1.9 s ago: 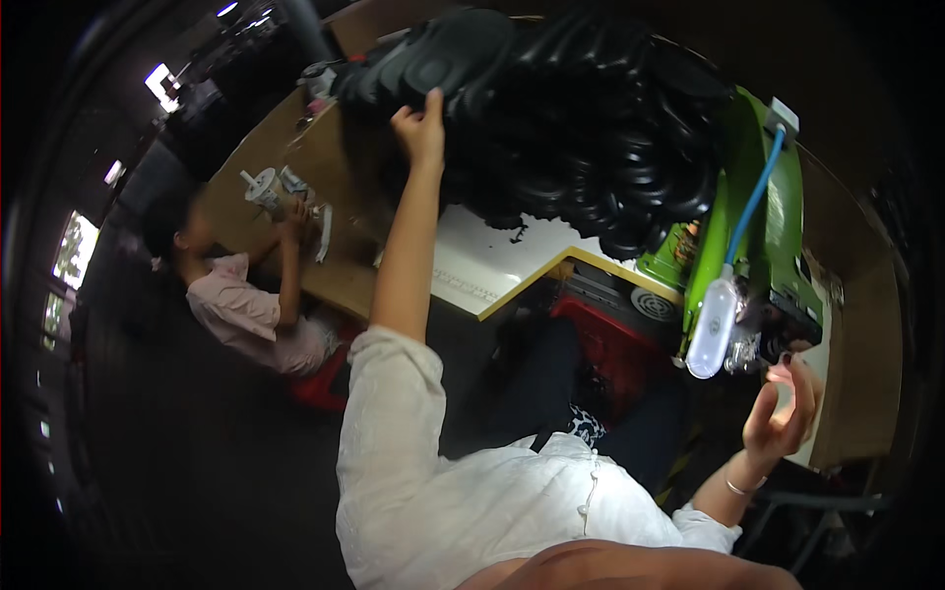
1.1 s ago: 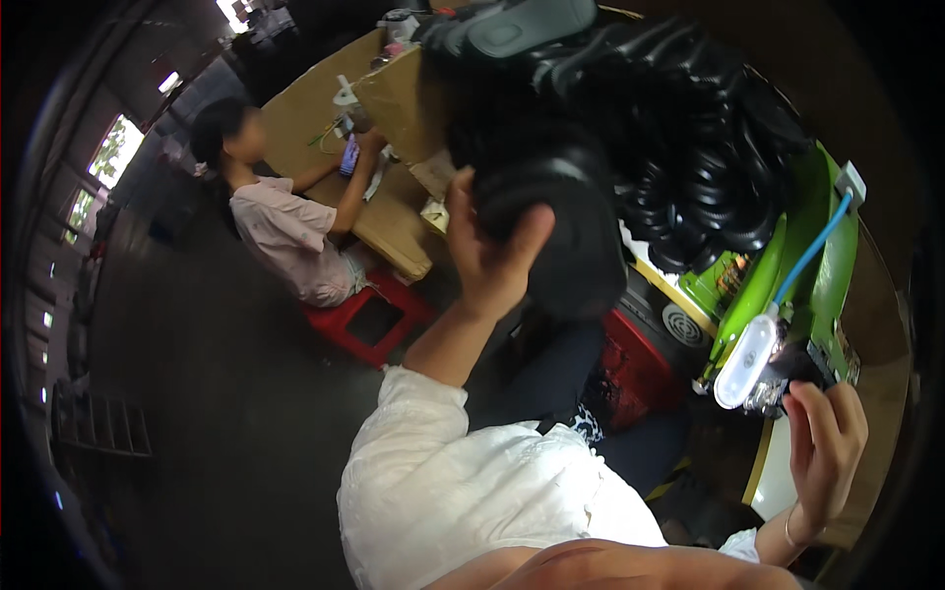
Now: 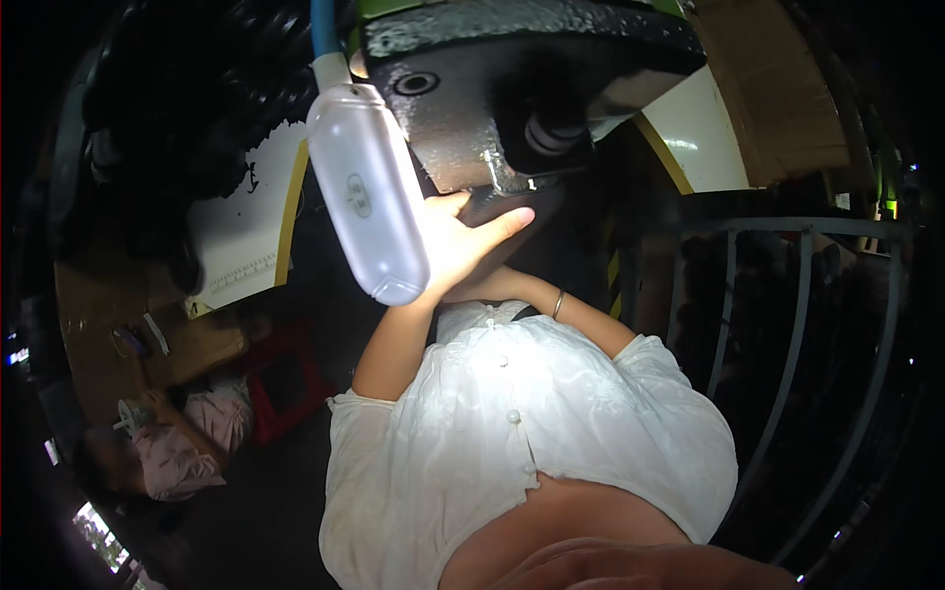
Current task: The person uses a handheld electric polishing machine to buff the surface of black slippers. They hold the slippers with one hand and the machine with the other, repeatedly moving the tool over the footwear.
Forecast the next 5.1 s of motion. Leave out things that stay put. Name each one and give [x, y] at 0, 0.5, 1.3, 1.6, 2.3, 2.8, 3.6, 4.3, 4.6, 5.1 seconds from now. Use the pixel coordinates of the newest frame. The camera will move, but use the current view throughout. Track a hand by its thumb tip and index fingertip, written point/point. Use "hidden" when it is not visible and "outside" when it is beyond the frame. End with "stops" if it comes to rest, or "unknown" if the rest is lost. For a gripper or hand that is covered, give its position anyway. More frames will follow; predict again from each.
black slipper sole: [502, 236] [536, 223] [464, 221] [435, 238] [487, 222] [572, 202] [451, 226] [401, 254] [500, 225] outside
left hand: [518, 221]/[509, 206] [495, 227]/[480, 203] [373, 272]/[351, 252] [364, 304]/[346, 283] [486, 210]/[470, 200] [480, 216]/[466, 204] [365, 268]/[347, 258] [396, 294]/[388, 288] [501, 296]/[499, 283] [430, 234]/[425, 220]
right hand: [448, 294]/[438, 270] [589, 233]/[589, 221] [565, 202]/[566, 176] [510, 217]/[511, 161] [500, 229]/[487, 184] [674, 203]/[674, 174] [557, 183]/[554, 148] [464, 229]/[464, 175] [453, 226]/[477, 173] [722, 56]/[741, 36]

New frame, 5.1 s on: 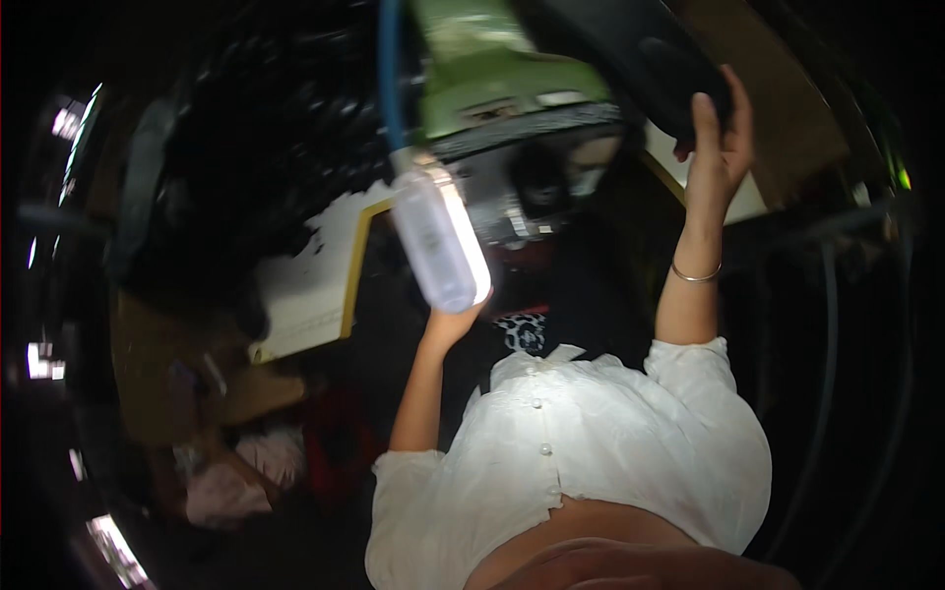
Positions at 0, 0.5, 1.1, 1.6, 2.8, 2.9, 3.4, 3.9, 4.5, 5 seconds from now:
black slipper sole: [650, 52] [600, 46] hidden hidden hidden hidden hidden hidden hidden hidden
black slipper sole: [143, 174] [136, 191] [220, 361] [558, 269] [576, 248] [564, 249] [620, 242] [579, 248] [518, 267] [499, 288]
left hand: [486, 290]/[481, 278] [137, 224]/[132, 257] [250, 368]/[204, 388] [576, 275]/[562, 257] [520, 286]/[505, 267] [500, 289]/[485, 270] [544, 277]/[539, 262] [511, 285]/[507, 270] [411, 317]/[400, 302] [465, 346]/[456, 335]
right hand: [703, 96]/[720, 70] [597, 178]/[604, 151] [551, 279]/[549, 248] [515, 342]/[510, 313] [693, 191]/[694, 160] [675, 200]/[674, 153] [744, 204]/[735, 177] [709, 189]/[693, 159] [588, 246]/[588, 228] [522, 277]/[525, 212]

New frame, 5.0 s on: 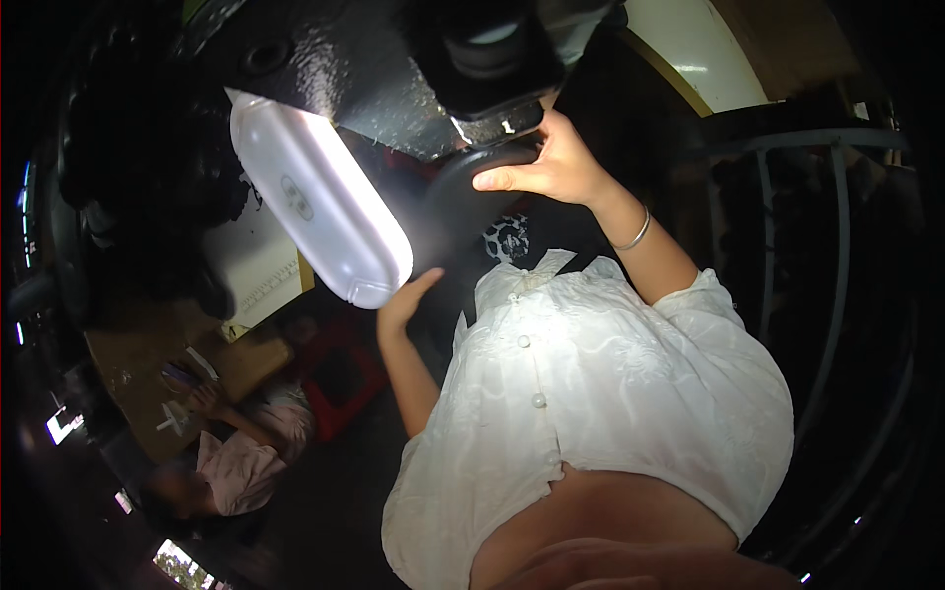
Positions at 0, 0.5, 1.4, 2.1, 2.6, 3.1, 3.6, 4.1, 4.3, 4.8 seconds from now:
black slipper sole: [450, 214] [517, 178] [529, 152] [440, 208] [482, 185] [531, 178] outside outside outside hidden
black slipper sole: [42, 267] [42, 267] [42, 267] [42, 267] [42, 267] [42, 267] [42, 267] [59, 274] [61, 249] [142, 549]
left hand: [437, 268]/[426, 257] [510, 166]/[500, 152] [457, 215]/[435, 198] [387, 274]/[369, 261] [531, 231]/[520, 210] [450, 201]/[444, 170] [448, 210]/[439, 198] [86, 293]/[99, 323] [76, 265]/[87, 275] [246, 383]/[208, 381]
right hand: [482, 188]/[473, 108] [540, 207]/[518, 169] [621, 110]/[599, 67] [496, 189]/[471, 97] [471, 209]/[458, 136] [570, 198]/[554, 121] outside [599, 57]/[616, 28] [620, 70]/[633, 47] [519, 200]/[506, 160]

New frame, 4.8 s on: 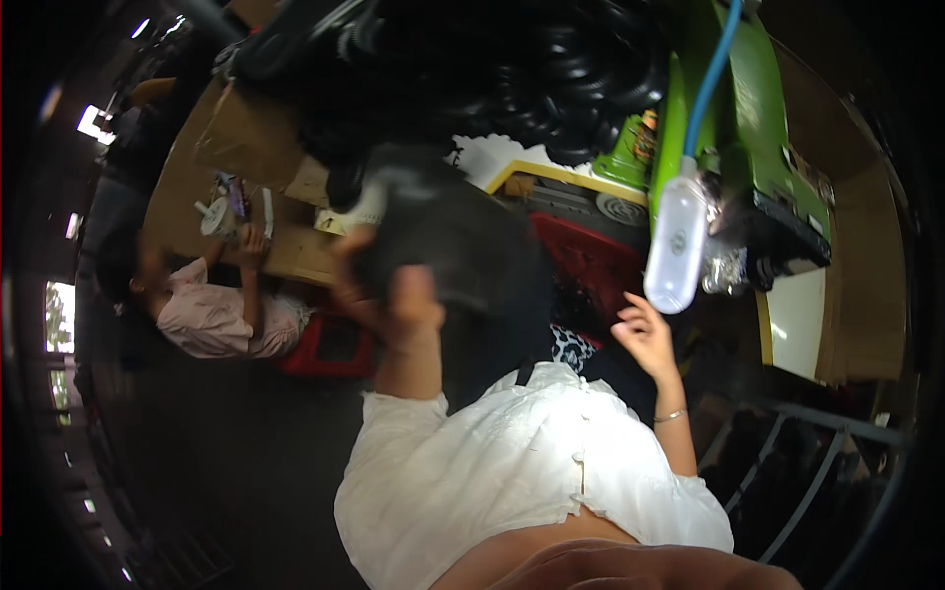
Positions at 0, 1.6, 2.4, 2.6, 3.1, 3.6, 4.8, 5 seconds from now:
black slipper sole: [436, 243] [677, 314] [636, 329] [648, 326] [657, 321] [676, 323] [597, 299] [594, 299]
left hand: [403, 268]/[363, 233] [600, 304]/[590, 273] [643, 310]/[638, 295] [630, 307]/[625, 287] [640, 318]/[635, 297] [637, 309]/[631, 290] [488, 303]/[481, 282] [489, 320]/[484, 306]
right hand: [616, 331]/[627, 298] [742, 344]/[750, 326] [619, 369]/[622, 352] [661, 369]/[664, 361] [679, 360]/[683, 349] [706, 367]/[710, 353] [662, 318]/[672, 283] [646, 310]/[677, 251]

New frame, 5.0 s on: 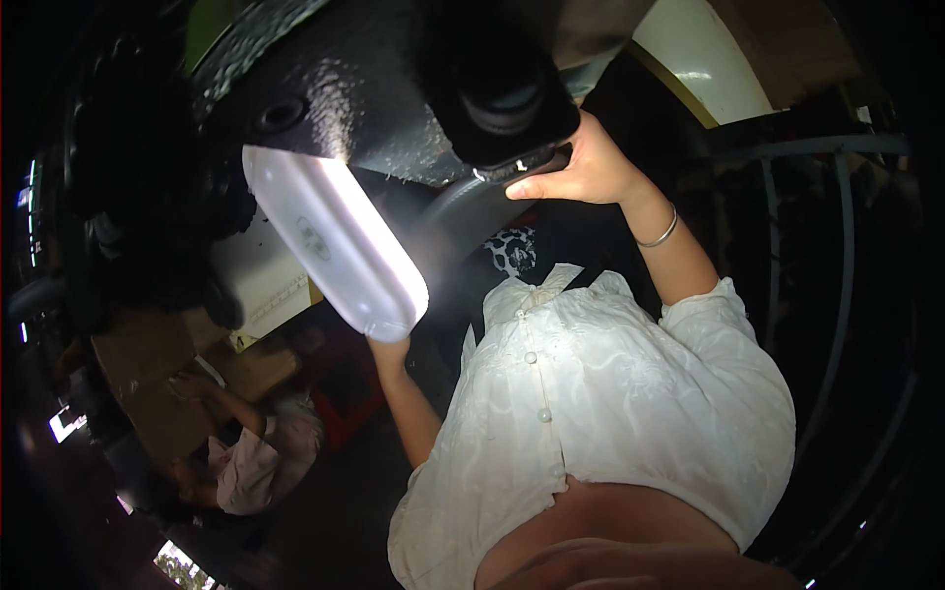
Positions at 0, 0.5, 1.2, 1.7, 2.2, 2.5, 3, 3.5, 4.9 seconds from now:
black slipper sole: [458, 229] [499, 199] [585, 141] [503, 188] [469, 209] [479, 204] [591, 193] [723, 58] [722, 64]
black slipper sole: hidden hidden hidden hidden hidden hidden hidden [94, 175] [528, 209]
left hand: [412, 298]/[399, 290] [506, 197]/[483, 180] [500, 199]/[476, 177] [431, 247]/[415, 235] [368, 285]/[350, 272] [415, 291]/[408, 281] [518, 232]/[505, 215] [97, 200]/[73, 207] [549, 188]/[529, 177]
right hand: [518, 196]/[500, 107] [494, 204]/[484, 102] [690, 144]/[690, 105] [621, 108]/[602, 57] [524, 191]/[507, 145] [499, 209]/[489, 141] [679, 101]/[696, 69] [723, 87]/[742, 87] [510, 288]/[500, 276]

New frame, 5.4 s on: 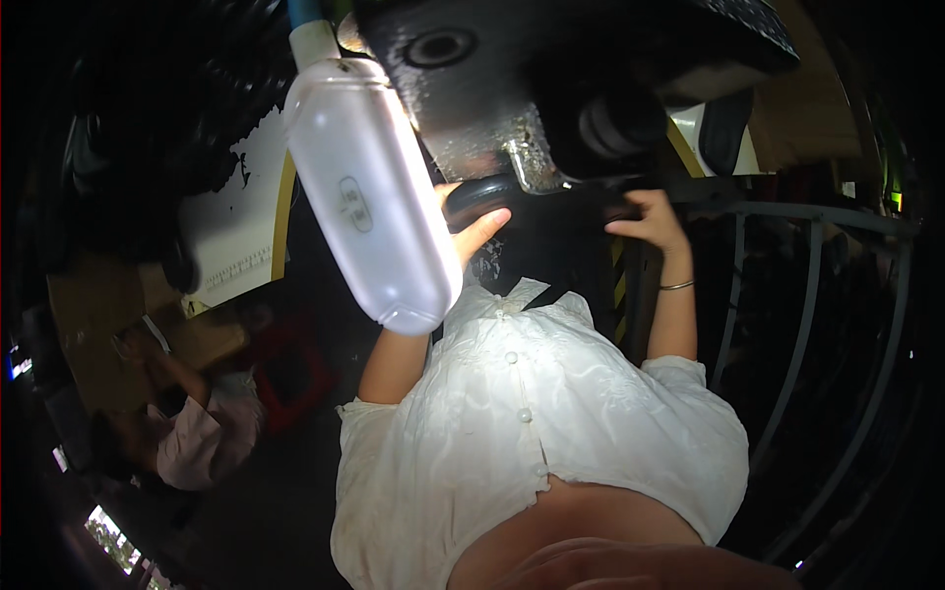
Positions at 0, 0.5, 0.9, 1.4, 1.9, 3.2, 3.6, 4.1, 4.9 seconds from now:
black slipper sole: [543, 211] [568, 178] [505, 196] [432, 212] [493, 194] [500, 203] [441, 210] [478, 203] [767, 149]
left hand: [501, 216]/[485, 190] [480, 218]/[463, 196] [397, 241]/[374, 219] [359, 277]/[344, 261] [509, 204]/[496, 182] [397, 257]/[378, 238] [348, 277]/[326, 259] [469, 271]/[459, 255] [417, 234]/[411, 222]
right hand: [612, 231]/[616, 213] [694, 152]/[714, 95] [613, 159]/[632, 104] [488, 208]/[500, 119] [497, 196]/[521, 97] [593, 174]/[583, 128] [508, 214]/[501, 148] [464, 218]/[469, 150] [757, 183]/[774, 187]

